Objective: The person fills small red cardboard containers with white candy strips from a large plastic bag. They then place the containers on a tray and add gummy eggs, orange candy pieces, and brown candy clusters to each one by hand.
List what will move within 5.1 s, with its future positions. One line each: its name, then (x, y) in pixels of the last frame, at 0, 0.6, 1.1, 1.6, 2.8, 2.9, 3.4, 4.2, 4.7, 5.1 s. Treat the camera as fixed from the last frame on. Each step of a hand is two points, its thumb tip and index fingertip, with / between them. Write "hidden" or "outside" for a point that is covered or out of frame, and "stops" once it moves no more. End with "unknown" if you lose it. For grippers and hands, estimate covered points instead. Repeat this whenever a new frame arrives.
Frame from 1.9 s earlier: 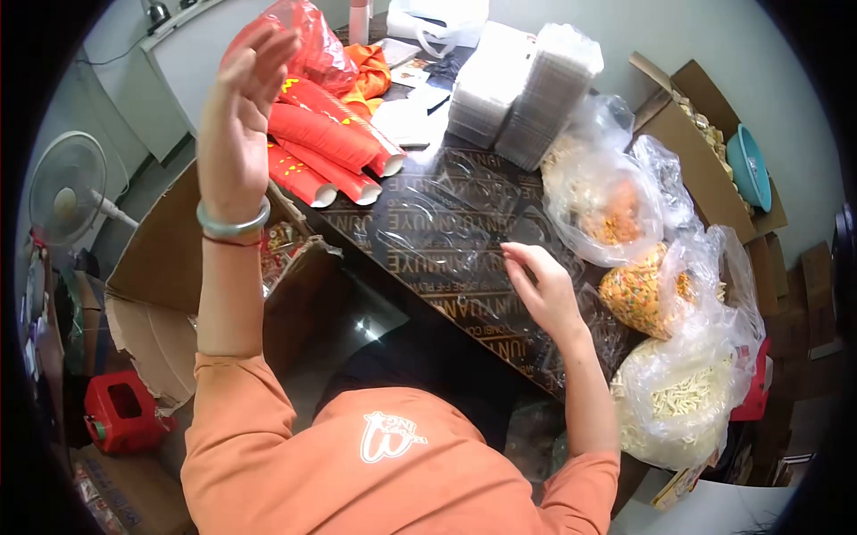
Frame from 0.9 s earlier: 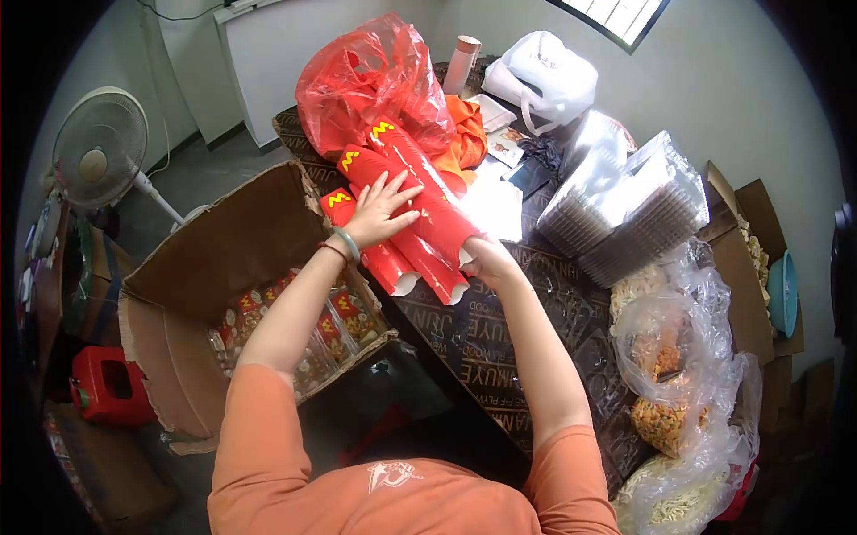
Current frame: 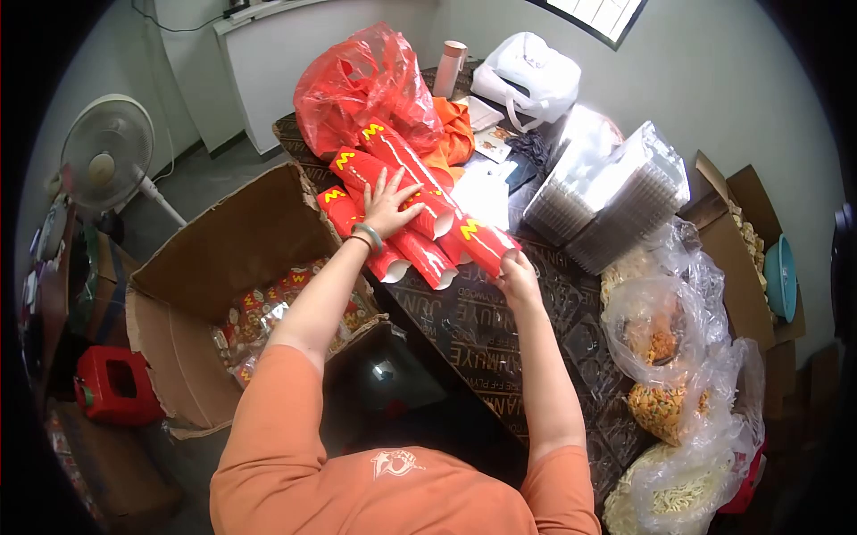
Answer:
short stack of red cardboard fry containers: (486, 245) (525, 451) (602, 503) (696, 499) (679, 491) (679, 493) (673, 498) (671, 490) stops
left hand: (424, 210)/(419, 187) (523, 468)/(536, 466) (607, 502)/(601, 512) (707, 499)/(694, 505) (686, 500)/(678, 497) (688, 499)/(681, 497) (688, 503)/(678, 501) (690, 488)/(678, 491) stops
right hand: (501, 250)/(498, 242) (551, 441)/(546, 428) (699, 495)/(699, 489) (679, 532)/(689, 532) (701, 501)/(704, 498) (694, 502)/(698, 496) (686, 500)/(686, 495) (697, 496)/(699, 489) (707, 490)/(704, 486) (711, 494)/(711, 489)

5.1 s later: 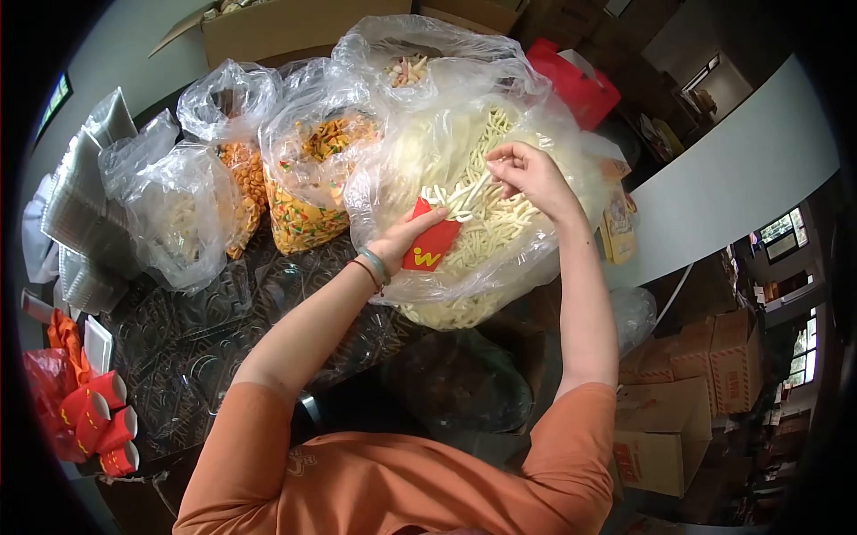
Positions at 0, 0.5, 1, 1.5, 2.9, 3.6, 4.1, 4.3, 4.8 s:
short stack of red cardboard fry containers: (430, 237) (435, 245) (432, 237) (425, 237) (350, 305) (304, 420) (311, 431) (319, 421) (331, 412)
red cardboard fry container: hidden hidden hidden hidden hidden (302, 404) (306, 354) (314, 353) (317, 364)
left hand: (444, 209)/(450, 218) (453, 222)/(461, 228) (445, 202)/(452, 213) (435, 206)/(441, 211) (344, 273)/(367, 269) (303, 401)/(313, 384) (302, 406)/(320, 393) (306, 396)/(325, 385) (326, 394)/(341, 369)
right hand: (492, 167)/(488, 160) (461, 179)/(447, 204) (454, 204)/(446, 180) (452, 219)/(458, 204) (391, 276)/(402, 234) (316, 389)/(316, 384) (315, 333)/(321, 330) (314, 326)/(319, 318) (424, 236)/(428, 229)

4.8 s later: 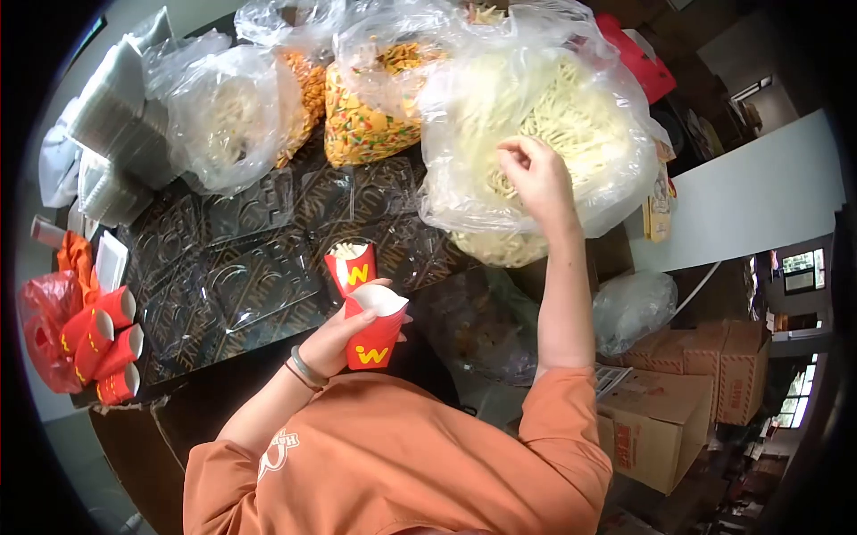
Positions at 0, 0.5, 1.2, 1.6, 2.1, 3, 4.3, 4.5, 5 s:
short stack of red cardboard fry containers: (374, 329) (484, 190) (509, 174) (504, 187) (500, 178) (353, 266) (355, 276) (427, 244) (501, 178)
red cardboard fry container: hidden hidden hidden hidden hidden (364, 242) (330, 202) stops
left hand: (374, 306)/(390, 284) (509, 166)/(511, 169) (545, 162)/(536, 157) (538, 165)/(532, 181) (516, 140)/(515, 151) (358, 226)/(370, 224) (349, 246)/(376, 240) (429, 216)/(455, 211) (532, 161)/(524, 168)
right hand: (501, 156)/(504, 151) (557, 160)/(555, 150) (535, 156)/(529, 146) (522, 121)/(506, 126) (536, 145)/(538, 137) (378, 219)/(378, 214) (491, 131)/(497, 144) (523, 147)/(545, 158) (578, 144)/(579, 142)

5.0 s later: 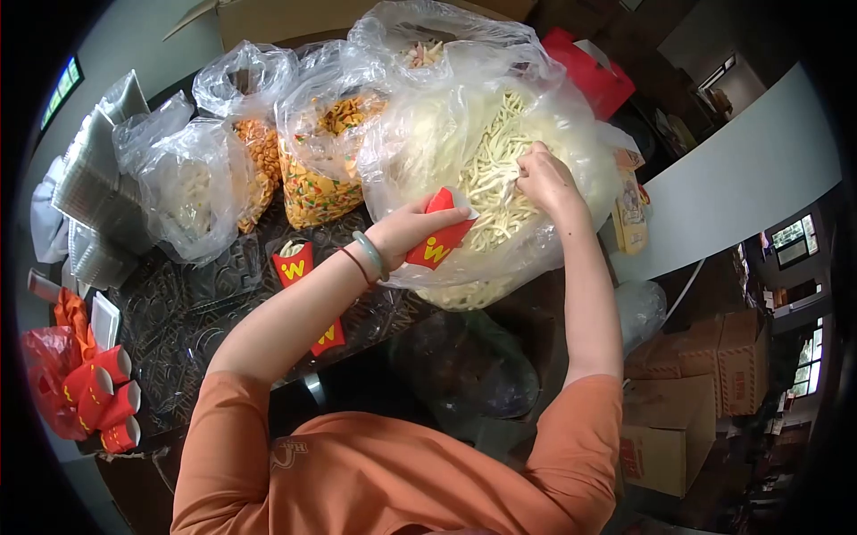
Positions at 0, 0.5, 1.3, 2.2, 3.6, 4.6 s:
short stack of red cardboard fry containers: (439, 230) (452, 223) (439, 224) (437, 227) (409, 246) (241, 405)
left hand: (465, 210)/(463, 215) (477, 195)/(478, 196) (464, 199)/(463, 203) (454, 195)/(456, 203) (417, 206)/(433, 212) (229, 379)/(240, 369)
right hand: (523, 177)/(525, 175) (476, 200)/(471, 188) (474, 195)/(469, 189) (462, 206)/(457, 185) (432, 230)/(431, 212) (238, 392)/(241, 385)

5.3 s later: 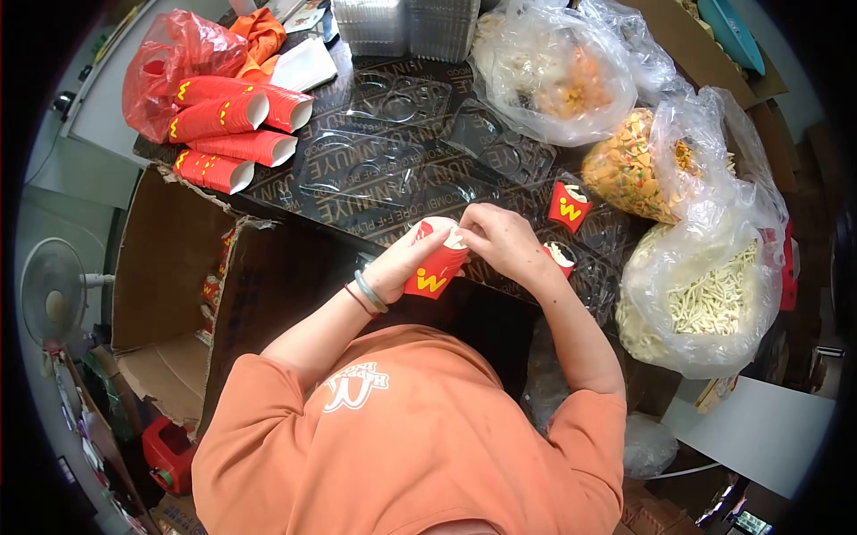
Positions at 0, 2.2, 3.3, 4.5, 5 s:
short stack of red cardboard fry containers: (434, 262) (525, 380) (431, 339) (705, 294) (697, 299)
red cardboard fry container: (442, 245) (450, 202) stops
left hand: (447, 229)/(461, 231) (558, 364)/(556, 354) (433, 304)/(471, 294) (723, 306)/(712, 299) (719, 305)/(708, 301)
right hand: (461, 233)/(469, 229) (401, 447)/(386, 451) (531, 396)/(537, 406) (724, 300)/(726, 295) (715, 305)/(713, 290)

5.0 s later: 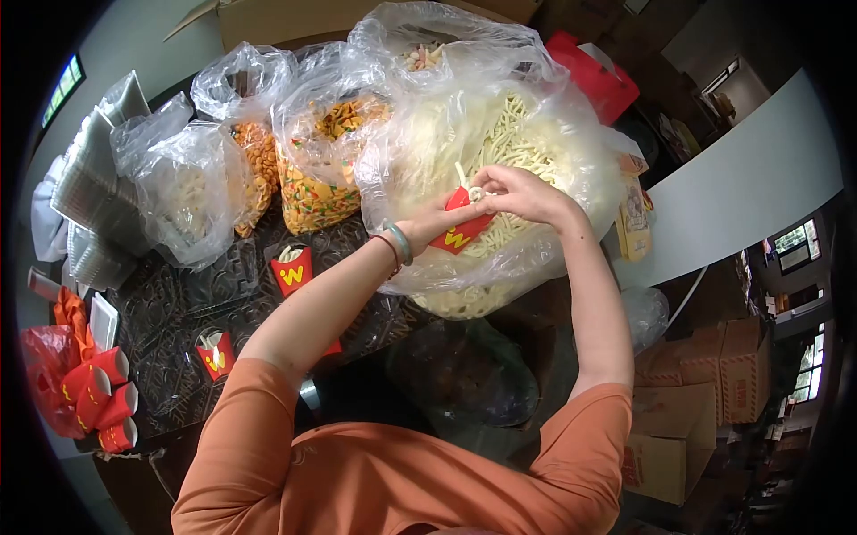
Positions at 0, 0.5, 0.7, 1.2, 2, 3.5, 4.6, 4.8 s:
short stack of red cardboard fry containers: (461, 222) (457, 227) (454, 225) (445, 214) (444, 231) (266, 336) (178, 353) (173, 347)
left hand: (484, 205)/(485, 206) (473, 199)/(481, 210) (469, 196)/(480, 206) (453, 184)/(463, 198) (462, 205)/(462, 207) (252, 317)/(266, 302) (163, 331)/(175, 319) (156, 322)/(171, 312)
right hand: (487, 206)/(474, 193) (476, 181)/(470, 190) (491, 199)/(481, 197) (499, 201)/(502, 195) (468, 212)/(465, 208) (278, 308)/(283, 286) (178, 320)/(185, 314) (177, 309)/(183, 304)

